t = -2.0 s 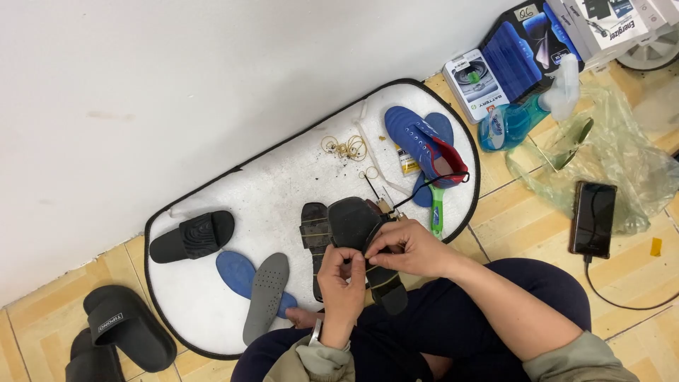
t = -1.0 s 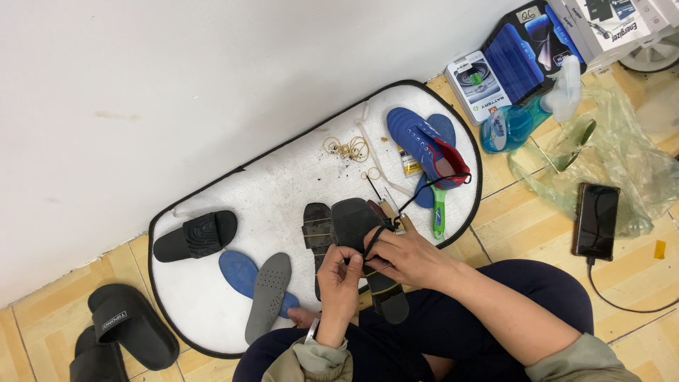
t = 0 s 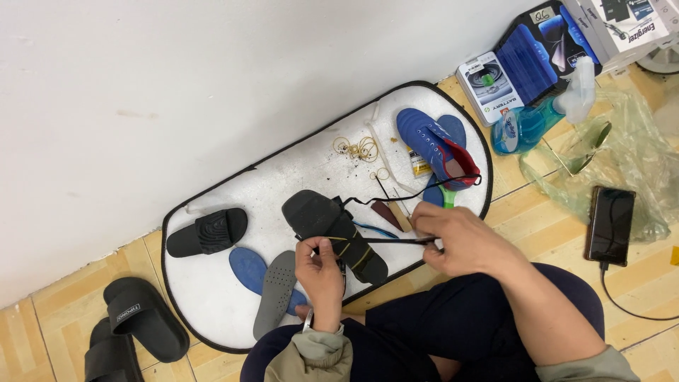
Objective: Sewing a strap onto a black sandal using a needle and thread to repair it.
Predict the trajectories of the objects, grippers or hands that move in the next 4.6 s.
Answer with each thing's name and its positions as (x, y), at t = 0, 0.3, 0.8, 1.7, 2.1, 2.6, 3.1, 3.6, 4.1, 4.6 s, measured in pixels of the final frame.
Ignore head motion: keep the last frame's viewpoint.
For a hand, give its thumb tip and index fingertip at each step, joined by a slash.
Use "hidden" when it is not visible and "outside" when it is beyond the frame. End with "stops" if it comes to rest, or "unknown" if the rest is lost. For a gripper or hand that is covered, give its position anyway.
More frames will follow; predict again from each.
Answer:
black sandal with yellow bands: (335, 235) (313, 231) (362, 241) (368, 241) (370, 243) (370, 243) (367, 241) (366, 242) (372, 246) (376, 247)
black lace cord: (373, 201) (366, 190) (399, 206) (404, 204) stops
left hand: (326, 243)/(327, 243) (301, 239)/(304, 239) (347, 242)/(355, 250) (361, 251)/(362, 252) (363, 253)/(365, 253) (362, 254)/(363, 254) (359, 251)/(361, 253) (358, 249)/(359, 251) (363, 251)/(365, 254) (365, 253)/(368, 254)
right hand: (431, 249)/(435, 246) (463, 230)/(452, 210) (373, 234)/(360, 234) (373, 254)/(374, 253) (374, 251)/(377, 249) (376, 262)/(372, 256) (377, 260)/(378, 253) (384, 243)/(377, 234) (377, 253)/(366, 245) (375, 258)/(385, 255)

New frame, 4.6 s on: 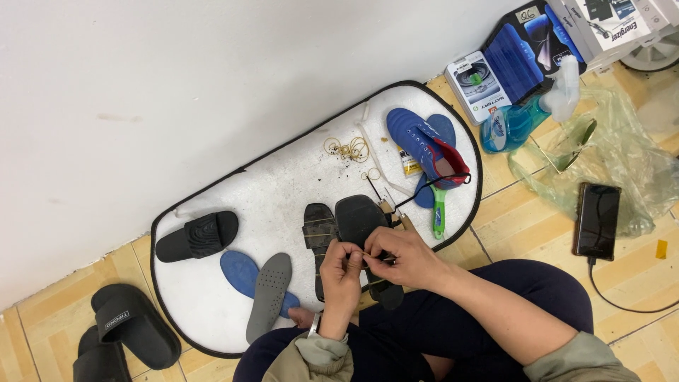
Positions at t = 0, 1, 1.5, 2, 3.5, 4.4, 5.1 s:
black sandal with yellow bands: (370, 249) (370, 250) (366, 247) (364, 244) (363, 246) (365, 246) (353, 239)
left hand: (359, 255)/(362, 257) (366, 256)/(364, 255) (357, 253)/(355, 252) (360, 255)/(360, 254) (358, 256)/(356, 254) (359, 257)/(357, 254) (343, 242)/(345, 246)
right hand: (369, 261)/(379, 257) (374, 259)/(368, 251) (381, 251)/(374, 242) (376, 251)/(368, 247) (381, 262)/(369, 245) (380, 263)/(387, 257) (399, 235)/(402, 238)

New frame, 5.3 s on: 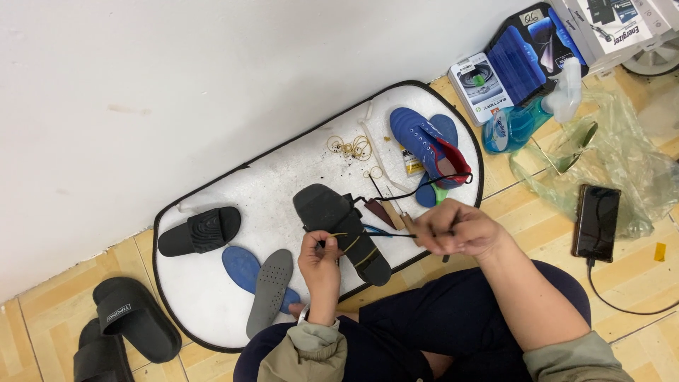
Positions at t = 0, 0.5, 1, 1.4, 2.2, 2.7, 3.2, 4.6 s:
black sandal with yellow bands: (342, 232) (344, 235) (361, 239) (361, 241) (365, 242) stops
black lace cord: (382, 198) (381, 200) (394, 202) stops
left hand: (329, 238)/(332, 240) (333, 240)/(334, 244) (356, 243)/(357, 239) (360, 246)/(358, 244) (367, 254)/(366, 249) (374, 257)/(371, 253) (379, 258)/(376, 255) (375, 256)/(371, 252)
right hand: (447, 246)/(448, 252) (406, 215)/(391, 208) (370, 241)/(364, 237) (369, 243)/(360, 239) (376, 246)/(374, 240) (386, 249)/(392, 248) (397, 243)/(401, 241) (391, 242)/(390, 239)

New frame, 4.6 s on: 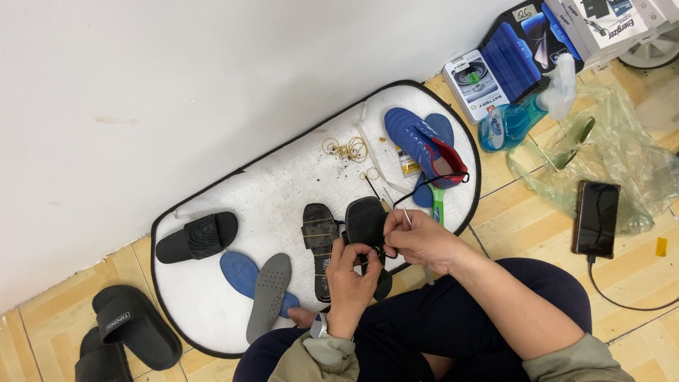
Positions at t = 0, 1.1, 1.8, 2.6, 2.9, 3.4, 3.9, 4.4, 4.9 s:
left hand: (374, 257)/(370, 253) (353, 244)/(355, 248) (358, 249)/(360, 247) (353, 243)/(355, 247) (358, 251)/(359, 249) (363, 254)/(364, 253) (359, 254)/(360, 251) (359, 253)/(360, 250) (364, 256)/(366, 255)
right hand: (389, 242)/(388, 239) (363, 246)/(360, 246) (375, 246)/(371, 242) (371, 245)/(368, 243) (370, 250)/(365, 238) (377, 249)/(373, 244) (389, 250)/(390, 250) (378, 250)/(361, 245) (376, 256)/(374, 253)

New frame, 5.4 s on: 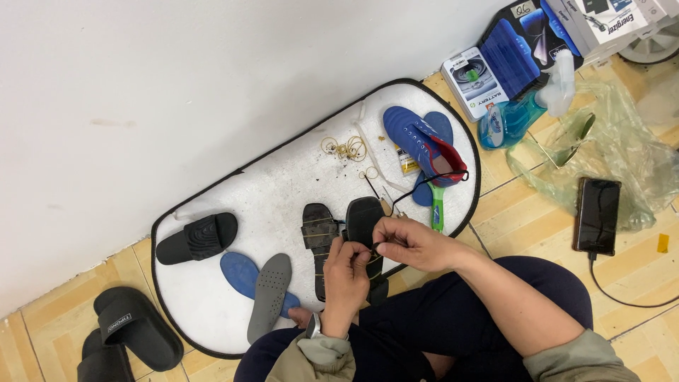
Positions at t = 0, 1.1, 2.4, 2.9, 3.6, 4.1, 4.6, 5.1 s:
left hand: (364, 255)/(367, 255) (355, 244)/(359, 249) (363, 249)/(363, 248) (361, 247)/(360, 247) (363, 247)/(362, 241) (358, 247)/(366, 247) (357, 250)/(360, 251) (357, 251)/(361, 252)
right hand: (382, 250)/(380, 250) (391, 233)/(384, 230) (377, 241)/(374, 245) (385, 239)/(383, 243) (375, 242)/(373, 244) (377, 243)/(375, 244) (373, 243)/(367, 238) (380, 241)/(370, 246)

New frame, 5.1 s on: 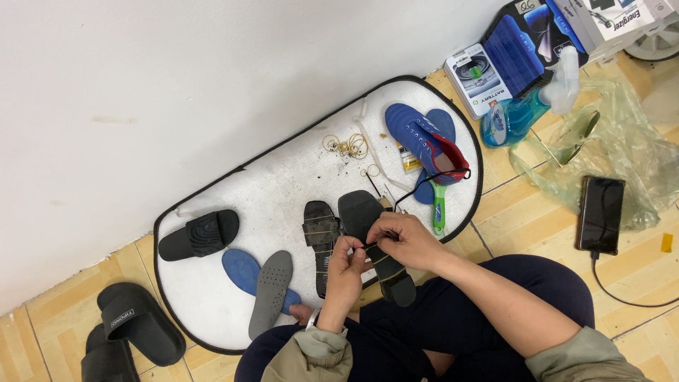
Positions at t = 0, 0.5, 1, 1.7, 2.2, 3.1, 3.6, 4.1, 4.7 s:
black lace cord: (398, 202) (410, 205) stops
left hand: (358, 249)/(362, 249) (347, 243)/(352, 245) (366, 244)/(358, 251) (360, 253)/(355, 252) (363, 253)/(363, 242) (337, 252)/(337, 246) (338, 256)/(340, 243) (338, 257)/(342, 238) (328, 250)/(331, 241)
right hand: (381, 239)/(371, 244) (368, 247)/(377, 216) (371, 238)/(369, 227) (372, 243)/(371, 237) (371, 248)/(373, 243) (376, 242)/(378, 246) stops

